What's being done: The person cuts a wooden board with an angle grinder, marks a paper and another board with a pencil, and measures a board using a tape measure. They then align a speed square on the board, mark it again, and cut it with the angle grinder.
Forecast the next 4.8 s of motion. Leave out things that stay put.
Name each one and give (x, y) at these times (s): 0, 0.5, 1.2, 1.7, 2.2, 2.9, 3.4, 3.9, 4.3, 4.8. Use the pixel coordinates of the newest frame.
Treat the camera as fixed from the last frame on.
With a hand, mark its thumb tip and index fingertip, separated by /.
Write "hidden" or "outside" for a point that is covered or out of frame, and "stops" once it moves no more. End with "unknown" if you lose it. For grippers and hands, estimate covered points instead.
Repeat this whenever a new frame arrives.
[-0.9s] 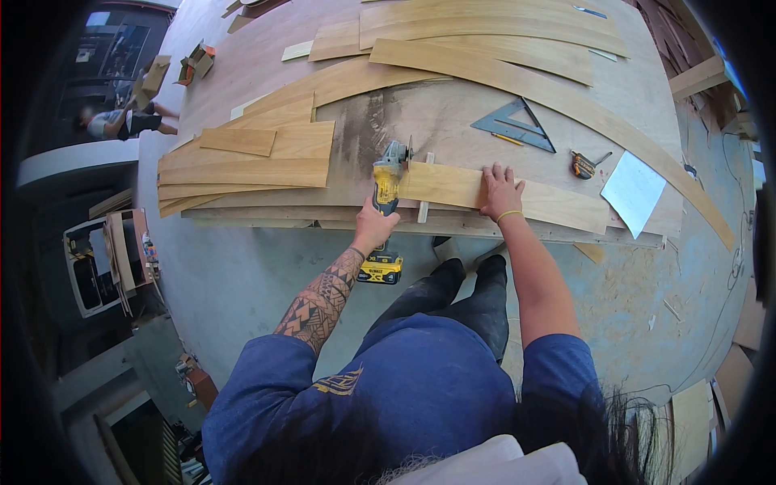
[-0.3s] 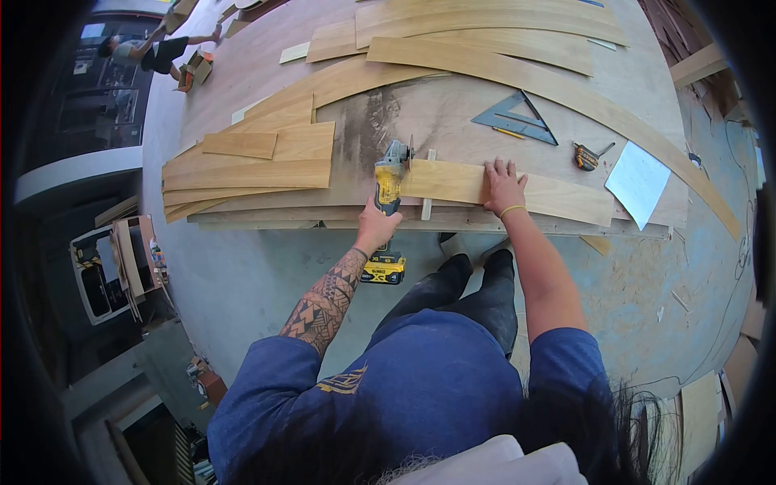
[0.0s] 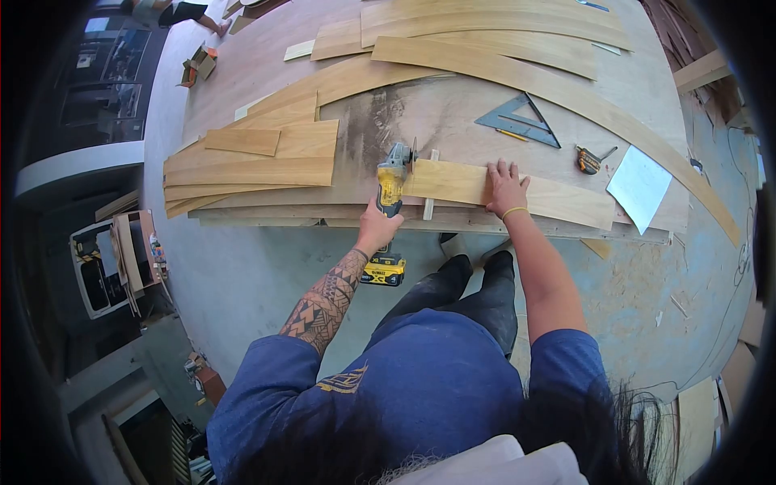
yellow cordless angle grinder: (389, 199) (389, 202) (388, 202) (388, 204) (388, 206) (388, 211) (387, 214) (386, 218) stops
left hand: (399, 214)/(385, 201) (399, 217)/(384, 205) (399, 217)/(385, 206) (398, 220)/(384, 209) (397, 222)/(384, 210) (397, 227)/(385, 216) (397, 229)/(385, 219) (397, 233)/(385, 223) (397, 236)/(384, 225) (396, 239)/(384, 227)

